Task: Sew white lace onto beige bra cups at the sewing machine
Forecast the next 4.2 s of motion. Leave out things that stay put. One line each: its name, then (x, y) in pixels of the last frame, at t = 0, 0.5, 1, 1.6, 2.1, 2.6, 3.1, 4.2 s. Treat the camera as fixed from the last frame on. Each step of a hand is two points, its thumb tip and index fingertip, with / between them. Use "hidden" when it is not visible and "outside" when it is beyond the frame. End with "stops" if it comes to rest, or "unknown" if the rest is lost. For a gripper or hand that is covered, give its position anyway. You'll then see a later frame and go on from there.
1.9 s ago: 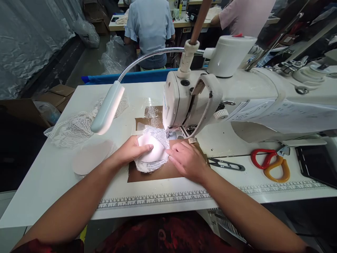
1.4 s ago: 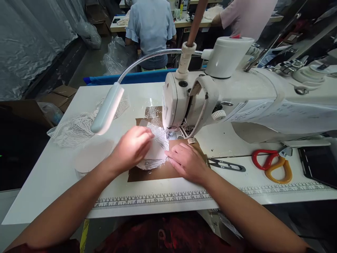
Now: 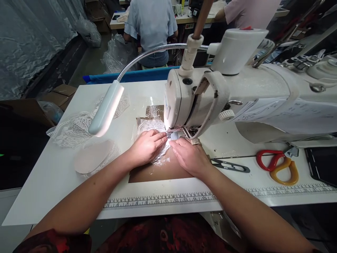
beige bra cup with white lace: (153, 141) (152, 140) (151, 139) (152, 137) (152, 138) (151, 138) (150, 136) (150, 128)
left hand: (164, 146)/(169, 138) (165, 152)/(168, 143) (165, 153)/(170, 146) (166, 151)/(170, 143) (165, 151)/(164, 151) (165, 153)/(169, 150) (165, 152)/(169, 147) (161, 143)/(165, 137)

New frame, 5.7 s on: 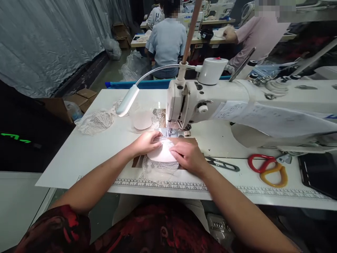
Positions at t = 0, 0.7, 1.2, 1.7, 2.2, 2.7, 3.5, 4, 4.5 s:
beige bra cup with white lace: (162, 156) (162, 156) (159, 151) (157, 147) (156, 146) (155, 145) (155, 143) stops
left hand: (162, 144)/(163, 139) (169, 147)/(170, 143) (167, 143)/(170, 136) (164, 148)/(170, 142) (164, 150)/(169, 143) (163, 149)/(170, 142) (164, 146)/(171, 143) (164, 144)/(170, 140) (164, 143)/(163, 143)
right hand: (174, 151)/(171, 154) (173, 147)/(170, 143) (173, 144)/(171, 141) (178, 143)/(172, 141) (178, 146)/(171, 145) (179, 146)/(171, 145) (176, 144)/(170, 141) (177, 144)/(170, 140) (176, 146)/(169, 145)

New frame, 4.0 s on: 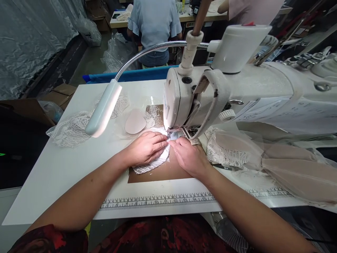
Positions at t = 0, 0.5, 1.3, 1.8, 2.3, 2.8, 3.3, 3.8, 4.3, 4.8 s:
beige bra cup with white lace: (152, 150) (152, 150) (153, 150) (155, 147) (154, 142) (153, 141) stops
left hand: (163, 152)/(170, 144) (163, 149)/(162, 149) (165, 150)/(166, 148) (163, 147)/(166, 144) (162, 145)/(167, 139) (161, 152)/(167, 144) (162, 153)/(169, 144) (162, 152)/(164, 148) (164, 153)/(169, 144) (163, 152)/(167, 140)

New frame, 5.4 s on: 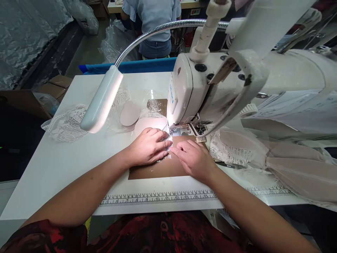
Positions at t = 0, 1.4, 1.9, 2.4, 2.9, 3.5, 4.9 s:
beige bra cup with white lace: (151, 136) (148, 129) (154, 142) (151, 143) (151, 140) (148, 135) (160, 167)
black thread snips: (231, 165) (231, 165) (231, 165) (231, 165) (231, 165) (231, 165) (217, 154)
left hand: (167, 152)/(171, 144) (164, 142)/(170, 134) (166, 156)/(162, 143) (167, 156)/(170, 144) (168, 151)/(171, 141) (162, 142)/(170, 135) (166, 188)/(173, 178)
right hand: (180, 154)/(171, 149) (181, 145)/(171, 138) (183, 148)/(174, 141) (182, 157)/(173, 154) (181, 156)/(173, 151) (180, 149)/(171, 143) (229, 160)/(214, 151)

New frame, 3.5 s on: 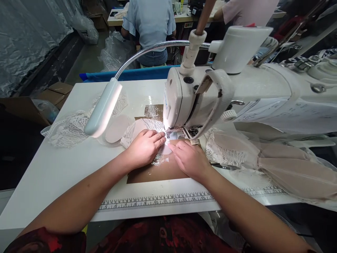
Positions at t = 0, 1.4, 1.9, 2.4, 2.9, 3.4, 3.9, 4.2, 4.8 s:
beige bra cup with white lace: (146, 139) (157, 170) (155, 166) (154, 180) (157, 186) (162, 182) (162, 182) (161, 179) (159, 180)
black thread snips: (225, 167) (213, 157) (216, 168) (175, 157) (169, 157) (178, 159) (178, 160) (181, 160) (186, 174)
left hand: (160, 146)/(167, 139) (163, 190)/(171, 180) (158, 154)/(157, 136) (161, 161)/(161, 161) (164, 167)/(164, 167) (145, 162)/(151, 155) (148, 161)/(151, 156) (140, 163)/(141, 167) (135, 182)/(134, 174)
right hand: (177, 152)/(169, 146) (224, 162)/(210, 154) (217, 171)/(208, 163) (170, 159)/(163, 152) (163, 162)/(161, 153) (171, 165)/(173, 163) (170, 167)/(172, 161) (176, 163)/(176, 165) (177, 171)/(178, 174)

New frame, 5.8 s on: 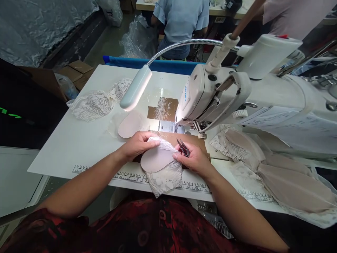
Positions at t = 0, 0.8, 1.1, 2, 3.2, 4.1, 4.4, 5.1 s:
beige bra cup with white lace: (131, 125) (131, 125) (131, 125) (131, 125) (141, 123) (154, 153) (153, 158) (154, 164)
beige bra cup with white lace: (161, 163) (167, 157) (167, 157) (157, 168) (153, 170) (192, 181) stops
black thread snips: (183, 148) (188, 160) (187, 161) (174, 148) (156, 172) (178, 143) (178, 144) (175, 148)
left hand: (161, 143)/(160, 142) (158, 151)/(153, 159) (157, 151)/(153, 160) (164, 151)/(164, 150) (148, 126)/(148, 116) (159, 143)/(161, 137) (166, 152)/(167, 144) (168, 151)/(165, 154)
right hand: (174, 155)/(176, 153) (181, 157)/(180, 162) (179, 157)/(180, 161) (174, 146)/(168, 143) (163, 167)/(154, 168) (168, 147)/(172, 150) (168, 147)/(166, 147) (170, 150)/(168, 148)

